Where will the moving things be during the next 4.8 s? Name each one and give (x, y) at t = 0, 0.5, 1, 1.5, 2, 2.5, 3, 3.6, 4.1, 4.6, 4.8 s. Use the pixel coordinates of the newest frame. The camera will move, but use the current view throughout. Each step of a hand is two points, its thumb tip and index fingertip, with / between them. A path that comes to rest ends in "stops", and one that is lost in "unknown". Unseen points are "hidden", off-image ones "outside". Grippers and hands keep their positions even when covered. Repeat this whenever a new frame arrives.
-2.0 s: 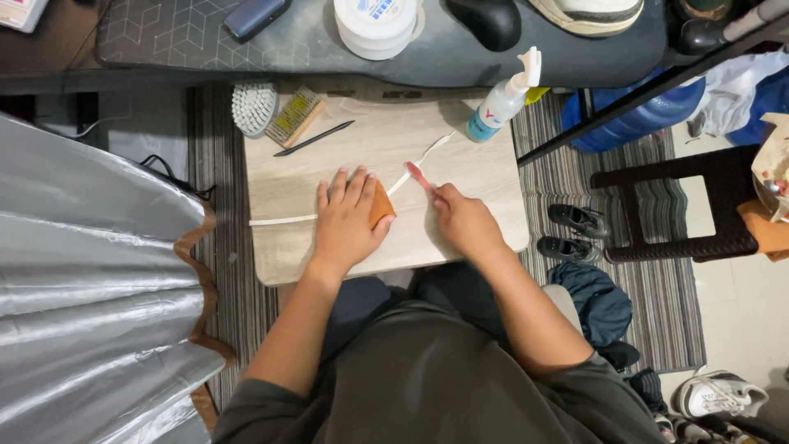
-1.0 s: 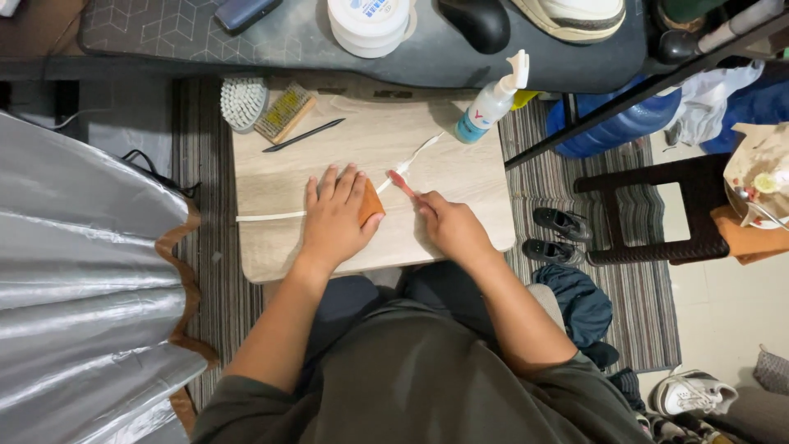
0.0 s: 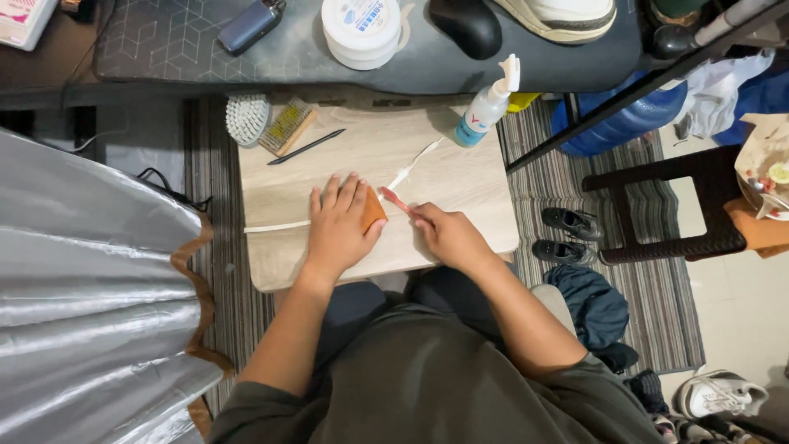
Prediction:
red toothbrush: (401, 205) (396, 208) (397, 206) (415, 187) (407, 197) (401, 207) (393, 211) (395, 211) (402, 195) (419, 187) (401, 200)
right hand: (416, 221)/(413, 215) (416, 225)/(411, 219) (416, 225)/(412, 217) (429, 207)/(428, 201) (423, 217)/(420, 208) (416, 225)/(415, 219) (412, 230)/(410, 225) (412, 230)/(410, 224) (420, 217)/(418, 211) (430, 205)/(430, 197) (408, 218)/(408, 212)

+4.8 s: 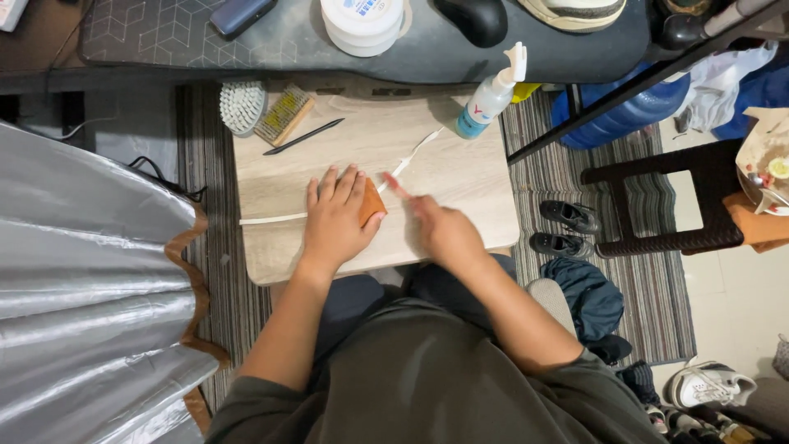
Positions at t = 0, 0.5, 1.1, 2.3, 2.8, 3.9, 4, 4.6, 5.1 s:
red toothbrush: (401, 192) (413, 178) (413, 181) (410, 178) (414, 197) (391, 199) (392, 198) (391, 201) (403, 185)
right hand: (408, 210)/(408, 204) (429, 201)/(432, 197) (427, 204)/(429, 200) (424, 198)/(423, 190) (434, 214)/(432, 209) (408, 219)/(407, 215) (407, 218)/(405, 213) (407, 223)/(407, 215) (420, 207)/(424, 203)

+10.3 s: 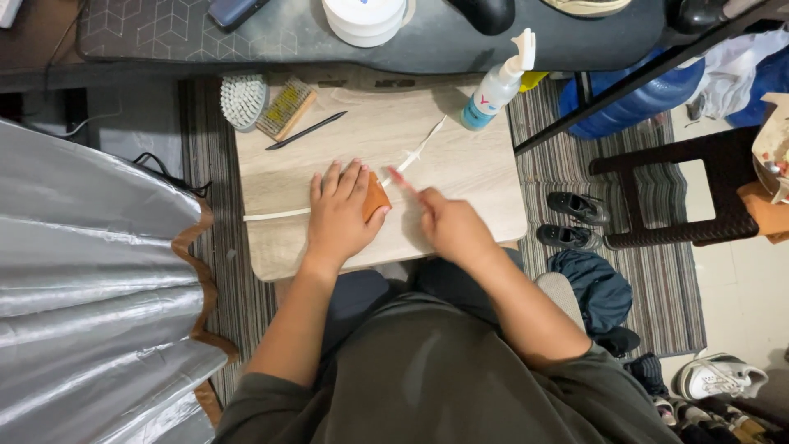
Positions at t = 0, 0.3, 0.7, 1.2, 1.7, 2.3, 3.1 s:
red toothbrush: (404, 185) (411, 183) (395, 195) (415, 178) (421, 172) (409, 185) (426, 174)
right hand: (427, 213)/(421, 203) (430, 212)/(427, 202) (417, 222)/(416, 215) (434, 207)/(433, 196) (433, 198)/(432, 189) (429, 210)/(423, 198) (441, 202)/(438, 187)

